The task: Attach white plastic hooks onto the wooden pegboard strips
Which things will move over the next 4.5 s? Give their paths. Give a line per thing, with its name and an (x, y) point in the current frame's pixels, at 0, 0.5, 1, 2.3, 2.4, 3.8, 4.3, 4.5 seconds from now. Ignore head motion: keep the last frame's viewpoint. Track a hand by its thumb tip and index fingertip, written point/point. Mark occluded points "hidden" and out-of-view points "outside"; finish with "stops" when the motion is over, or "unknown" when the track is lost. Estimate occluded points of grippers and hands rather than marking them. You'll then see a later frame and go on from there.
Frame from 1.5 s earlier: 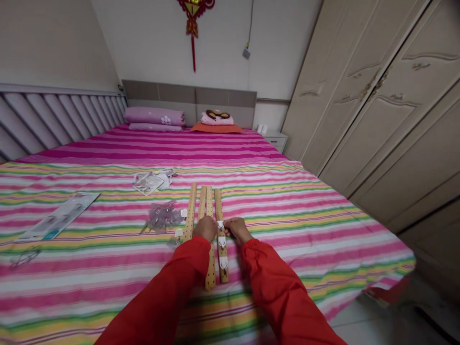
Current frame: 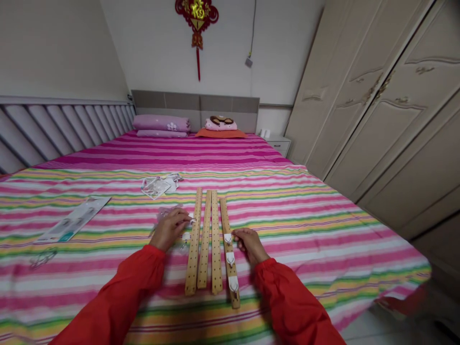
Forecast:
white plastic hook: (191, 219) (217, 233) (223, 235) (223, 223) (223, 222) (226, 224) stops
left hand: (187, 221)/(192, 221) (215, 233)/(215, 232) (222, 229)/(221, 227) (226, 224)/(225, 224) stops
right hand: (234, 230)/(235, 233) (217, 235)/(216, 228) (226, 228)/(225, 230) (226, 228)/(224, 225) (226, 227)/(224, 225) (229, 223)/(232, 223) stops

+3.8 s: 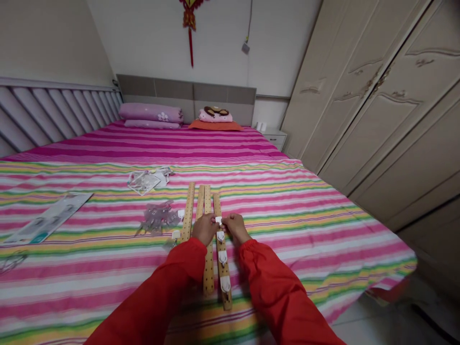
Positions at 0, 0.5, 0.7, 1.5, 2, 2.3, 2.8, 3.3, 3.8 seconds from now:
white plastic hook: (176, 235) (176, 235) (176, 235) (176, 235) (177, 235) (178, 235) (184, 220) (201, 228) (215, 217)
left hand: (216, 223)/(219, 220) (216, 222)/(218, 220) (216, 222)/(218, 219) (216, 223)/(217, 220) (175, 230)/(176, 231) (175, 238)/(180, 232) (184, 220)/(187, 211) (202, 222)/(202, 223) (216, 209)/(214, 215)
right hand: (222, 220)/(225, 220) (221, 219)/(225, 220) (222, 220)/(225, 219) (221, 220)/(220, 217) (223, 218)/(225, 222) (216, 223)/(217, 225) (206, 222)/(203, 224) (213, 219)/(210, 212) (218, 215)/(218, 215)

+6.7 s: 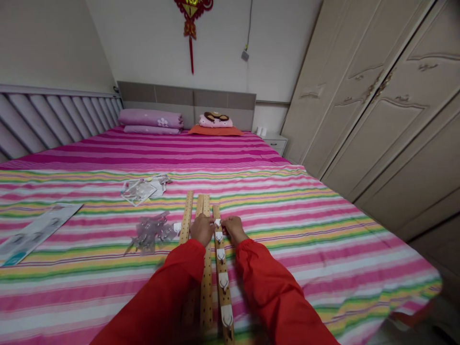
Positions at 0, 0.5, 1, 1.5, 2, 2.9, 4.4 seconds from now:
wooden pegboard strip with hooks: (222, 265) (222, 265) (224, 279) (225, 285) (223, 274) stops
white plastic hook: (217, 222) (217, 223) (218, 240) (218, 240) (218, 240) (218, 240) hidden
white plastic hook: (178, 227) (178, 227) (178, 227) (178, 227) (178, 227) (180, 225) (216, 223)
left hand: (215, 224)/(215, 221) (212, 225)/(215, 227) (216, 240)/(219, 244) (180, 226)/(183, 223) (175, 230)/(176, 224) (180, 225)/(178, 223) (215, 225)/(214, 222)
right hand: (220, 222)/(222, 222) (220, 220)/(224, 226) (221, 232)/(226, 239) (224, 235)/(227, 245) (225, 236)/(227, 245) (225, 235)/(226, 241) (220, 222)/(222, 223)

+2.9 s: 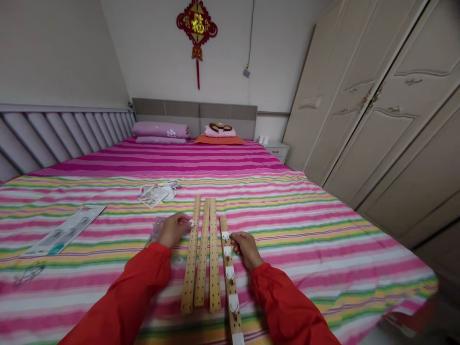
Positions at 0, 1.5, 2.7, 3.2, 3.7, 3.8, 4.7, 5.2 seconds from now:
white plastic hook: (192, 222) (223, 223) stops
clear adhesive hook: hidden hidden hidden hidden hidden hidden (178, 258) (195, 251)
left hand: (192, 222)/(190, 222) (221, 225)/(221, 222) (222, 227)/(225, 223) (222, 227)/(224, 229) (224, 229)/(225, 227) (218, 225)/(217, 223) (179, 257)/(174, 259) (188, 261)/(191, 259)
right hand: (231, 233)/(232, 238) (227, 222)/(228, 223) (227, 224)/(229, 225) unknown

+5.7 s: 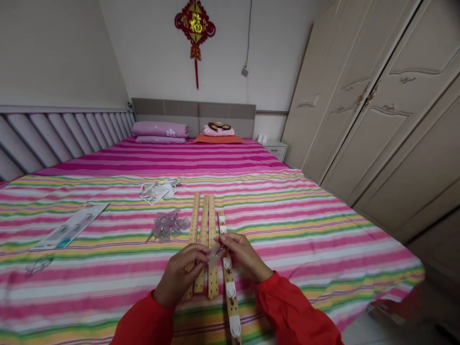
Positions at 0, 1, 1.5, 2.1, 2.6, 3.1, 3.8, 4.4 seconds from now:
clear adhesive hook: (215, 252) (221, 219) (221, 209) (222, 210) (222, 211) (222, 211) (273, 193) (273, 193)
left hand: (202, 259)/(207, 263) (220, 222)/(216, 222) (218, 213)/(218, 211) (219, 214)/(219, 213) (219, 214)/(219, 215) (218, 215)/(219, 217) (222, 211)/(220, 215) (226, 212)/(221, 214)
right hand: (221, 236)/(216, 241) (224, 224)/(225, 227) (225, 211)/(228, 215) (224, 215)/(228, 217) (224, 216)/(226, 218) unknown

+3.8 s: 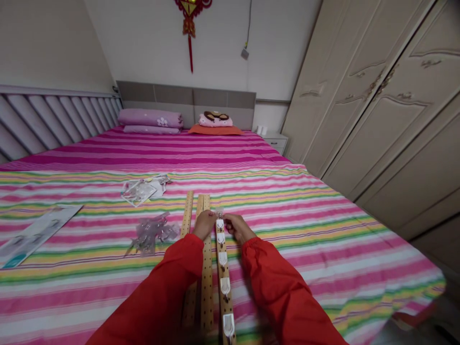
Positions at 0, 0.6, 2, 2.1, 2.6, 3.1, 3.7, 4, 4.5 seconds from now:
wooden pegboard strip with hooks: (224, 272) (224, 274) hidden hidden (247, 267) (303, 235) (304, 244) stops
wooden pegboard strip: (186, 230) (186, 230) (186, 230) (186, 230) (186, 230) (186, 230) (186, 230) (186, 230) (175, 259)

